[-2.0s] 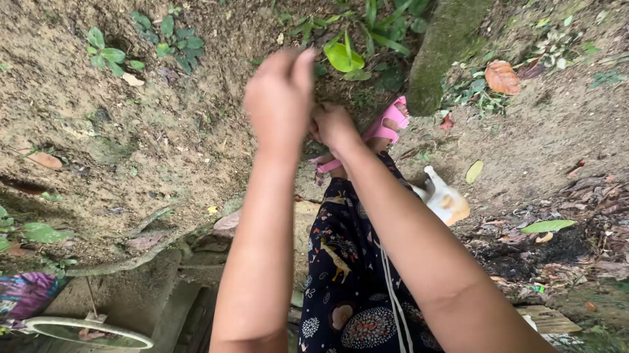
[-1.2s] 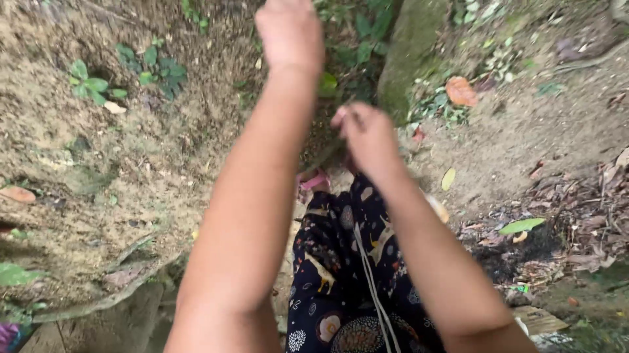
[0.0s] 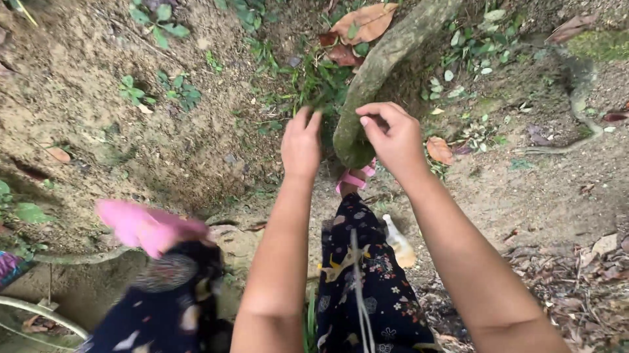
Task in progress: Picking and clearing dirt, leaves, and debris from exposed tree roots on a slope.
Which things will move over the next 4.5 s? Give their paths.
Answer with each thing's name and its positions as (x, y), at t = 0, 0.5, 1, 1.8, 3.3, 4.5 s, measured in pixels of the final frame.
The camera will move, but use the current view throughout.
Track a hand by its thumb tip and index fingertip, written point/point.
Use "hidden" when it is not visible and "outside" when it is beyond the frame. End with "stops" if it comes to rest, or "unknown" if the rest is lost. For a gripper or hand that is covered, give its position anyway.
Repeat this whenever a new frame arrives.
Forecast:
left hand: (314, 126)/(315, 109) (339, 113)/(338, 110) (297, 169)/(296, 165) (343, 131)/(337, 137) (320, 150)/(320, 155) (284, 58)/(270, 46)
right hand: (363, 121)/(359, 113) (359, 137)/(353, 133) (333, 164)/(325, 161) (365, 158)/(359, 155) (345, 158)/(341, 158) (320, 69)/(314, 55)

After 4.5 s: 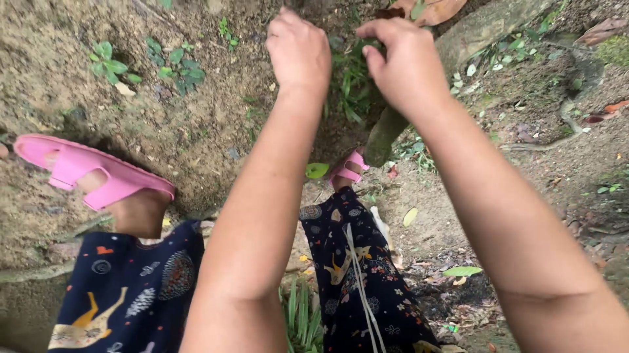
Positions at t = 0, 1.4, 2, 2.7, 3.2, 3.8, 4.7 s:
thin grassy weed sprig: (308, 81) (308, 81) (315, 88) (315, 91) (335, 115) (324, 148) hidden
clump of narrow-leaved weeds: (352, 76) (352, 76) (352, 76) (352, 76) (352, 76) (352, 76) (382, 56)
dark red dead leaf: (389, 15) (388, 20) (403, 36) stops
left hand: (304, 33)/(287, 17) (299, 142)/(281, 137) (333, 86)/(315, 74) (298, 104)/(294, 101) (260, 100)/(259, 100) (299, 82)/(294, 85) (291, 111)/(289, 130)
right hand: (366, 49)/(362, 31) (378, 49)/(386, 48) (402, 108)/(390, 100) (341, 81)/(321, 92) (343, 96)/(341, 100) (334, 149)/(342, 171) (354, 52)/(353, 54)

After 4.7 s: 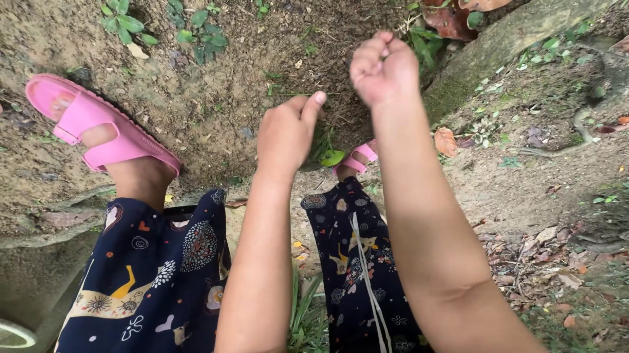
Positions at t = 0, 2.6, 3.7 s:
clump of narrow-leaved weeds: (421, 44) (332, 107) (328, 121)
left hand: (320, 94)/(313, 114) (362, 117)/(345, 119) (316, 89)/(316, 85)
right hand: (386, 37)/(387, 39) (383, 41)/(402, 16) (404, 32)/(416, 44)

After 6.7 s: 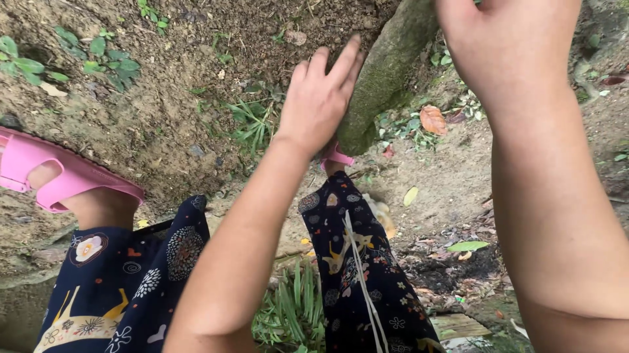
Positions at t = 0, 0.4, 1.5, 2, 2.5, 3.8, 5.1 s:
left hand: (335, 85)/(354, 57) (325, 97)/(334, 82) unknown

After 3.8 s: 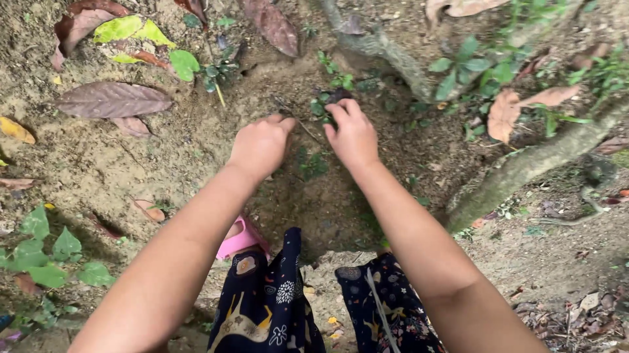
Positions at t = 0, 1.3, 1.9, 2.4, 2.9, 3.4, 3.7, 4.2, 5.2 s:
small green rosette weed: (313, 165) (313, 165) (313, 165) (313, 165) (313, 165) (279, 153) (262, 147) hidden hidden
left hand: (289, 139)/(291, 127) (304, 127)/(303, 122) (307, 170)/(316, 154) (319, 170)/(318, 164) (297, 165)/(300, 157) (280, 178)/(282, 156) (275, 164)/(274, 151) (278, 152)/(269, 151) (304, 201)/(300, 209)
right hand: (327, 127)/(330, 109) (334, 107)/(335, 122) (345, 123)/(347, 141) (355, 164)/(359, 143) (312, 173)/(308, 154) (317, 170)/(312, 155) (306, 167)/(301, 153) (300, 163)/(297, 151) (283, 166)/(279, 159)

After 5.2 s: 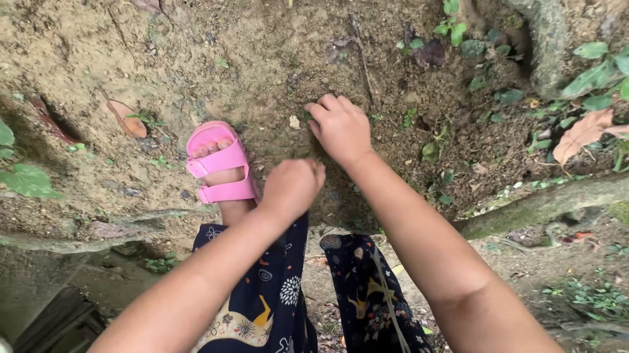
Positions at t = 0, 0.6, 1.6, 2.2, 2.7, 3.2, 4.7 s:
left hand: (325, 169)/(314, 176) (315, 163)/(310, 132) outside outside outside outside (486, 267)/(476, 238)
right hand: (311, 121)/(309, 111) (368, 164)/(353, 153) outside unknown

